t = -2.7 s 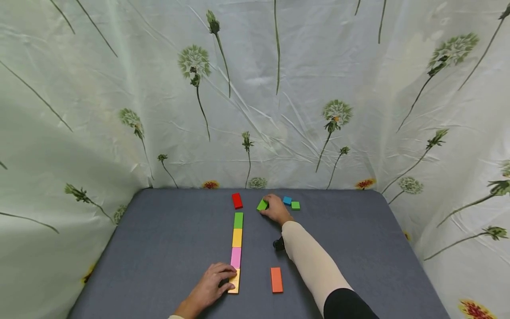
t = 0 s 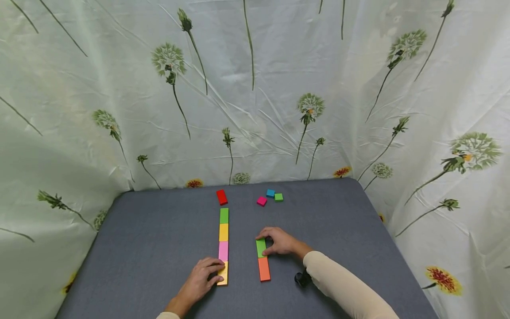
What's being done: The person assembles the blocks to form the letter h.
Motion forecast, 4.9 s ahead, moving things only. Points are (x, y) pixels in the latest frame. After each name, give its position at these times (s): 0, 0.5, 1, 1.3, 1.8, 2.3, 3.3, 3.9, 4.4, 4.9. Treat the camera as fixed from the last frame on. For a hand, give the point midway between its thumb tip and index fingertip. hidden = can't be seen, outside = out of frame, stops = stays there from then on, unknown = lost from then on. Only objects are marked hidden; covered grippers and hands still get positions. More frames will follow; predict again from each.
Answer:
red rectangular block: (222, 197) (222, 197) (222, 197) (222, 197) (221, 197) (220, 198) (224, 197) (234, 203) (245, 221) (241, 234)
right hand: (256, 249) (256, 247) (242, 222) (230, 210) (215, 201) (213, 200) (218, 198) (229, 206) (240, 224) (236, 239)

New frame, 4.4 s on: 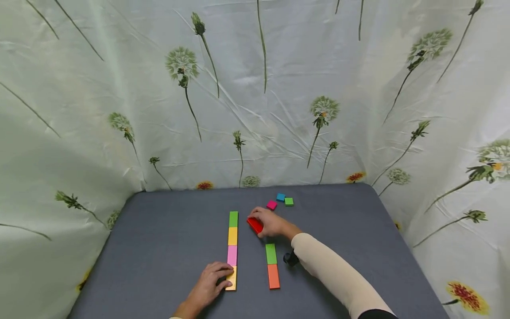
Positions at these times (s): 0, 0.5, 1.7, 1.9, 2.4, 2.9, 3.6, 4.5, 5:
red rectangular block: (255, 225) (250, 238) stops
right hand: (250, 228) (245, 243) (244, 242) (244, 242) (244, 242) (244, 242) (244, 242) (265, 208) (268, 210)

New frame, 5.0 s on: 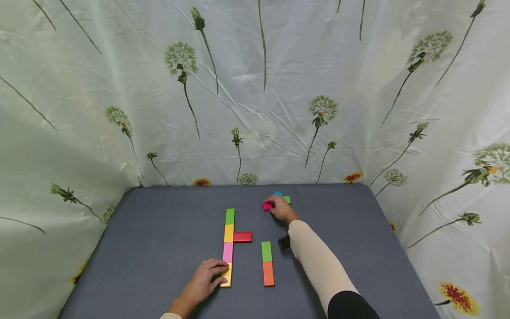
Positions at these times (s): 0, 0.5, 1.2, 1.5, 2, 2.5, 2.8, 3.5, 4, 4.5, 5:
magenta square block: (268, 206) (267, 208) (264, 221) (260, 228) (257, 235) stops
right hand: (265, 208) (264, 209) (261, 224) (257, 231) (254, 238) (254, 239) (254, 239) (252, 237) (281, 206) stops

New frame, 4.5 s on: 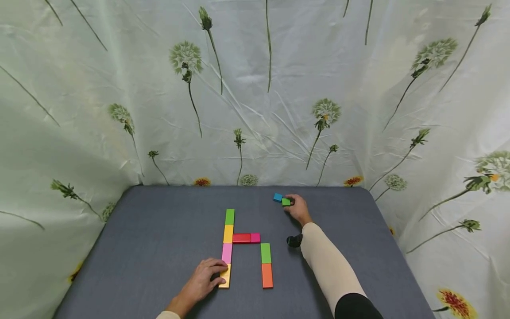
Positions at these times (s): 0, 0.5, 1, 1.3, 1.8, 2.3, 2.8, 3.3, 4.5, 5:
green square block: (286, 202) (284, 204) (277, 218) (270, 228) (266, 234) stops
right hand: (284, 204) (283, 206) (276, 220) (269, 230) (265, 236) (263, 238) (263, 239) (263, 236) (277, 197) (275, 200)

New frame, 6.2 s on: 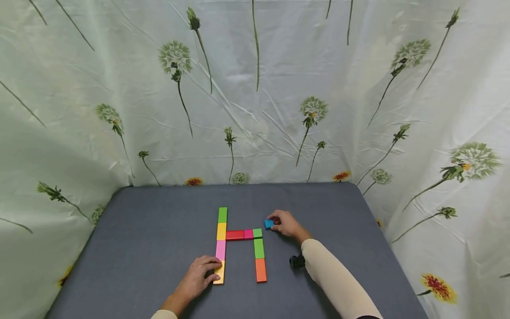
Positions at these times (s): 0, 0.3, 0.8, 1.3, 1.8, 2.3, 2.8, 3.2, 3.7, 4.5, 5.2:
right hand: (267, 225) (267, 230) (266, 234) (265, 233) (265, 233) (264, 233) (262, 243) (256, 268) (255, 268) (259, 267) (262, 266)

